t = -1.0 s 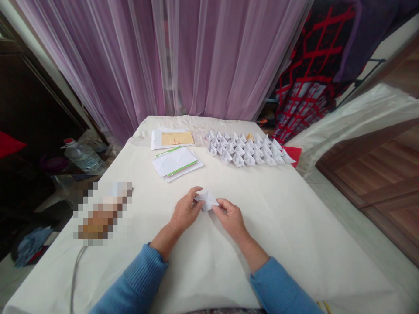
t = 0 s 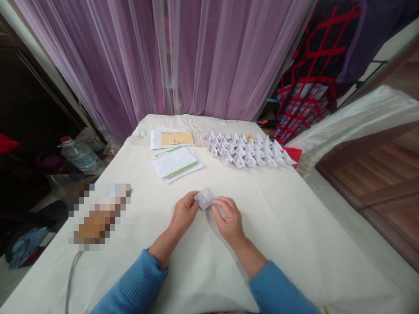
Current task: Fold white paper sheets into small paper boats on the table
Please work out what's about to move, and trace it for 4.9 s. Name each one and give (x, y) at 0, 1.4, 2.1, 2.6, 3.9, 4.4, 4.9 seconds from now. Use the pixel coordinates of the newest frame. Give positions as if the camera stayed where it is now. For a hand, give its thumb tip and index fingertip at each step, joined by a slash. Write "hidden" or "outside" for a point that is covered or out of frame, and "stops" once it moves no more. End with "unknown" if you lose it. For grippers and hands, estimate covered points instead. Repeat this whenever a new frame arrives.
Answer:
small folded white paper: (205, 198) (201, 204) (201, 206) (200, 206) (199, 207) (199, 206) (203, 207)
left hand: (199, 201)/(203, 196) (191, 199)/(191, 202) (187, 205)/(191, 206) (187, 206)/(189, 206) (189, 211)/(198, 204) (180, 211)/(189, 203) (189, 216)/(202, 205)
right hand: (215, 207)/(210, 201) (212, 200)/(208, 203) (212, 202)/(206, 205) (210, 204)/(205, 207) (208, 210)/(200, 202) (215, 212)/(207, 204) (217, 211)/(210, 204)

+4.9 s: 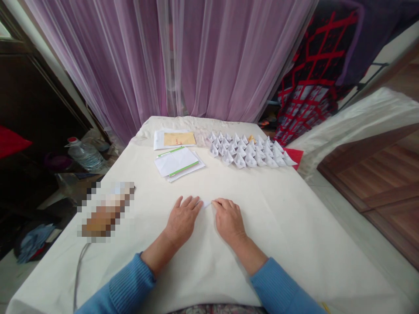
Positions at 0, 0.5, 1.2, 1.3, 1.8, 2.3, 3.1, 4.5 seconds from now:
small folded white paper: (204, 205) (201, 205) (200, 204) (199, 203) (197, 191) (198, 189) (199, 192) (202, 197)
left hand: (191, 213)/(203, 204) (180, 215)/(195, 207) (188, 207)/(194, 203) (190, 203)/(193, 200) (197, 184)/(196, 180) (197, 188)/(199, 185) (198, 191)/(201, 183) (194, 197)/(199, 194)
right hand: (218, 209)/(211, 202) (216, 210)/(208, 204) (207, 207)/(208, 207) (207, 204)/(207, 206) (200, 196)/(201, 198) (199, 192)/(198, 189) (200, 192)/(199, 188) (210, 193)/(201, 192)

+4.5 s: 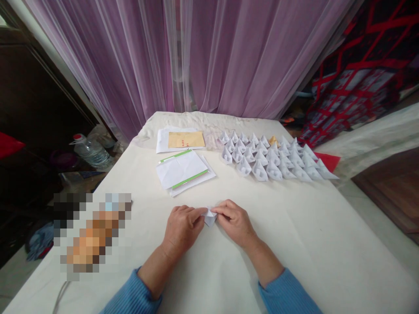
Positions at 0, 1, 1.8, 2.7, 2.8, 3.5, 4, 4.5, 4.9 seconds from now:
small folded white paper: (210, 217) (208, 216) (206, 216) (205, 216) (204, 216) (199, 215) (198, 216) (202, 213) (202, 216)
left hand: (200, 217)/(207, 212) (197, 218)/(205, 216) (194, 216)/(200, 215) (196, 213)/(198, 214) (195, 212)/(197, 214) (191, 208)/(193, 208) (192, 225)/(198, 211) (201, 217)/(197, 213) (199, 221)/(200, 208)
right hand: (220, 213)/(209, 212) (220, 218)/(208, 219) (216, 219)/(206, 221) (214, 220)/(205, 221) (214, 220)/(204, 221) (205, 221)/(197, 214) (202, 218)/(197, 210) (209, 219)/(201, 205) (204, 231)/(204, 211)

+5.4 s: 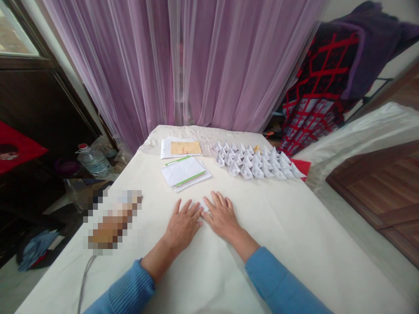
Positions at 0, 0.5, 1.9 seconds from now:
left hand: (201, 221)/(204, 211) (202, 228)/(204, 215) (200, 208)/(198, 203)
right hand: (202, 212)/(203, 197) (207, 226)/(206, 208) (212, 211)/(210, 205)

